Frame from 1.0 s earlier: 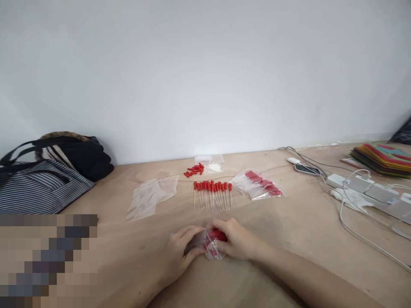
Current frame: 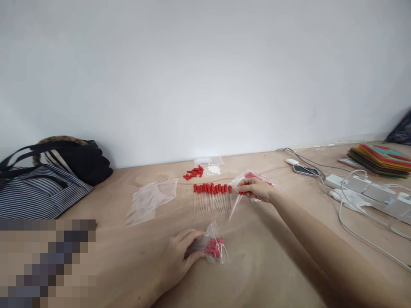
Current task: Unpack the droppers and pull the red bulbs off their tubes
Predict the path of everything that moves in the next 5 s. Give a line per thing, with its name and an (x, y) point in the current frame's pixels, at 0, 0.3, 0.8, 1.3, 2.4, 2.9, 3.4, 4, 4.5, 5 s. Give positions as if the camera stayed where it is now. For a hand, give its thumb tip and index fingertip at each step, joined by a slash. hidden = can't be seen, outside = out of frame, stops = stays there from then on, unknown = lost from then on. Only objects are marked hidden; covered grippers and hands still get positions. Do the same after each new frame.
clear zip bag: (208, 246) (209, 246) (209, 247) (208, 246) (208, 249) (209, 246) (210, 245) (204, 252) (199, 262) (171, 252)
small bunch of red-bulb droppers: (238, 201) (230, 193) stops
bunch of red-bulb droppers: (208, 247) (208, 248) (208, 249) (209, 248) (212, 247) (214, 242) (225, 234) (224, 235) (228, 228) (234, 219)
left hand: (202, 252)/(206, 238) (202, 253)/(205, 238) (203, 254)/(206, 240) (202, 251)/(205, 237) (202, 251)/(205, 240) (201, 251)/(205, 242) (202, 254)/(205, 238) (199, 244)/(201, 236) (190, 253)/(188, 250) unknown
right hand: (235, 191)/(239, 191) (225, 186)/(228, 183) (220, 186)/(222, 182) (222, 229)/(224, 229) (218, 259)/(215, 247) (224, 249)/(220, 242) (229, 243)/(223, 233) (233, 256)/(225, 226) (230, 224)/(233, 219) (236, 211)/(238, 206)

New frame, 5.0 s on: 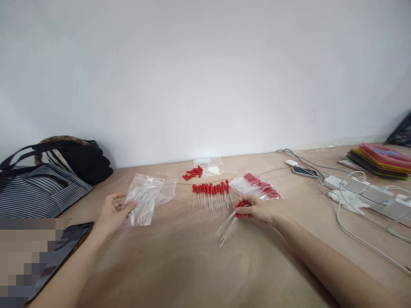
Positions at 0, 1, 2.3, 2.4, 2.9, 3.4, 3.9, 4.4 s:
clear zip bag: (170, 251) (117, 230) stops
clear zip bag with red seal: (249, 184) (249, 184) (254, 176) (242, 196) (197, 271) (193, 277) stops
bunch of red-bulb droppers: (232, 220) (212, 195) (215, 196) hidden hidden hidden hidden hidden
bunch of red-bulb glass droppers: hidden hidden (255, 171) (243, 190) (202, 265) (197, 273) stops
right hand: (235, 211)/(237, 207) (213, 185)/(211, 179) (265, 162)/(268, 169) (256, 177)/(260, 185) (213, 240)/(220, 243) (226, 248)/(221, 251) (223, 258)/(222, 260) (224, 254)/(220, 255)

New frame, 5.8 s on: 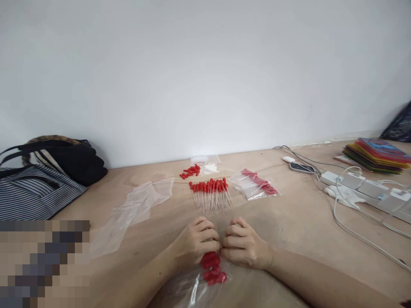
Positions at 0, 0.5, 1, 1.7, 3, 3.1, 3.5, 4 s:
clear zip bag with red seal: (198, 278) (202, 267) (206, 262) (208, 258) (211, 253) stops
bunch of red-bulb glass droppers: (205, 275) (208, 260) (209, 258) (211, 253) (220, 243) (224, 239) (232, 225) (251, 199)
left hand: (217, 243)/(218, 251) (210, 239)/(215, 246) (208, 266)/(213, 233) (209, 260)/(215, 241) (206, 254)/(214, 242) stops

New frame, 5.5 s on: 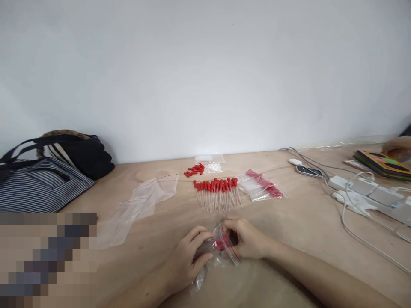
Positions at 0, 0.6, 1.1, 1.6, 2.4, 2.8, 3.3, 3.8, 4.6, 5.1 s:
clear zip bag with red seal: (214, 253) (214, 251) (176, 237) (141, 201) (136, 205) stops
clear zip bag with red seal: (254, 182) (254, 182) (254, 182) (254, 182) (254, 182) (254, 181) (254, 169) (203, 255) (196, 275) (197, 275)
pair of red-bulb droppers: (216, 245) (224, 234) (233, 211) (198, 200) (196, 194) stops
bunch of red-bulb glass droppers: hidden hidden hidden hidden hidden hidden (255, 165) (205, 242) (202, 263) (200, 266)
left hand: (208, 255)/(216, 240) (205, 253)/(206, 245) (179, 233)/(167, 232) (142, 208)/(135, 202) (202, 207)/(197, 189) (199, 205)/(196, 189) (193, 198)/(195, 188) (203, 247)/(207, 219) (219, 238)/(215, 244) (215, 237)/(218, 248)
right hand: (225, 257)/(228, 244) (231, 233)/(231, 226) (237, 193)/(240, 193) (192, 186)/(194, 187) (225, 172)/(225, 173) (254, 173)/(261, 176) (270, 157)/(268, 163) (217, 234)/(225, 230) (221, 249)/(225, 240) (228, 252)/(222, 256)

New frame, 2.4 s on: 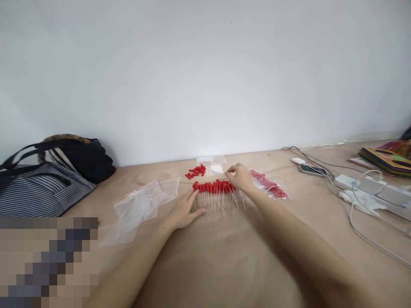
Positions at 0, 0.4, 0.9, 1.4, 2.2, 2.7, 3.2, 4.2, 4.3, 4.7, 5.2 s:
clear zip bag with red seal: (259, 181) (257, 182) (257, 170) (207, 262) (199, 283) (200, 284) (201, 287) (202, 290) (202, 290) (202, 291) (215, 280)
bunch of red-bulb glass droppers: hidden hidden (257, 165) (208, 246) (205, 268) (203, 272) (205, 275) (208, 272) (209, 272) (209, 275) (219, 263)
left hand: (204, 210)/(198, 191) (201, 208)/(197, 190) (195, 200)/(197, 190) (206, 252)/(210, 222) (223, 242)/(219, 249) (218, 241)/(222, 252) (219, 241)/(223, 253) (223, 245)/(226, 253) (224, 246)/(226, 253) (224, 246)/(227, 257) (217, 258)/(226, 244)
right hand: (227, 173)/(227, 174) (257, 173)/(264, 177) (273, 157)/(271, 163) (220, 239)/(228, 233) (225, 254)/(229, 245) (232, 257)/(226, 261) (231, 257)/(229, 261) (234, 252)/(232, 258) (235, 252)/(231, 257) (234, 253)/(232, 260) (240, 246)/(242, 254)

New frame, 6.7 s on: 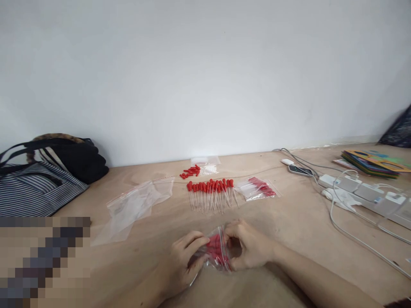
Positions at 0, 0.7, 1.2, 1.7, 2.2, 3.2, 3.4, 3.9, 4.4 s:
clear zip bag with red seal: (211, 253) (210, 252) (213, 250) (214, 249) (213, 251) (203, 263) (203, 263) (197, 264) (198, 262)
bunch of red-bulb glass droppers: (210, 252) (213, 251) (224, 240) (223, 237) (240, 215) (180, 201) (185, 198) (185, 198) (181, 199)
left hand: (203, 254)/(211, 244) (201, 251)/(210, 242) (204, 254)/(211, 244) (203, 253)/(211, 245) (203, 257)/(210, 245) (192, 200)/(180, 206) (192, 197)/(182, 201) (190, 198)/(182, 198) (195, 281)/(197, 231)
right hand: (230, 268)/(227, 253) (221, 264)/(216, 251) (237, 246)/(231, 239) (223, 245)/(224, 235) (242, 205)/(246, 206) (219, 201)/(222, 200) (229, 225)/(231, 223) (220, 248)/(219, 241) (215, 253)/(213, 242)

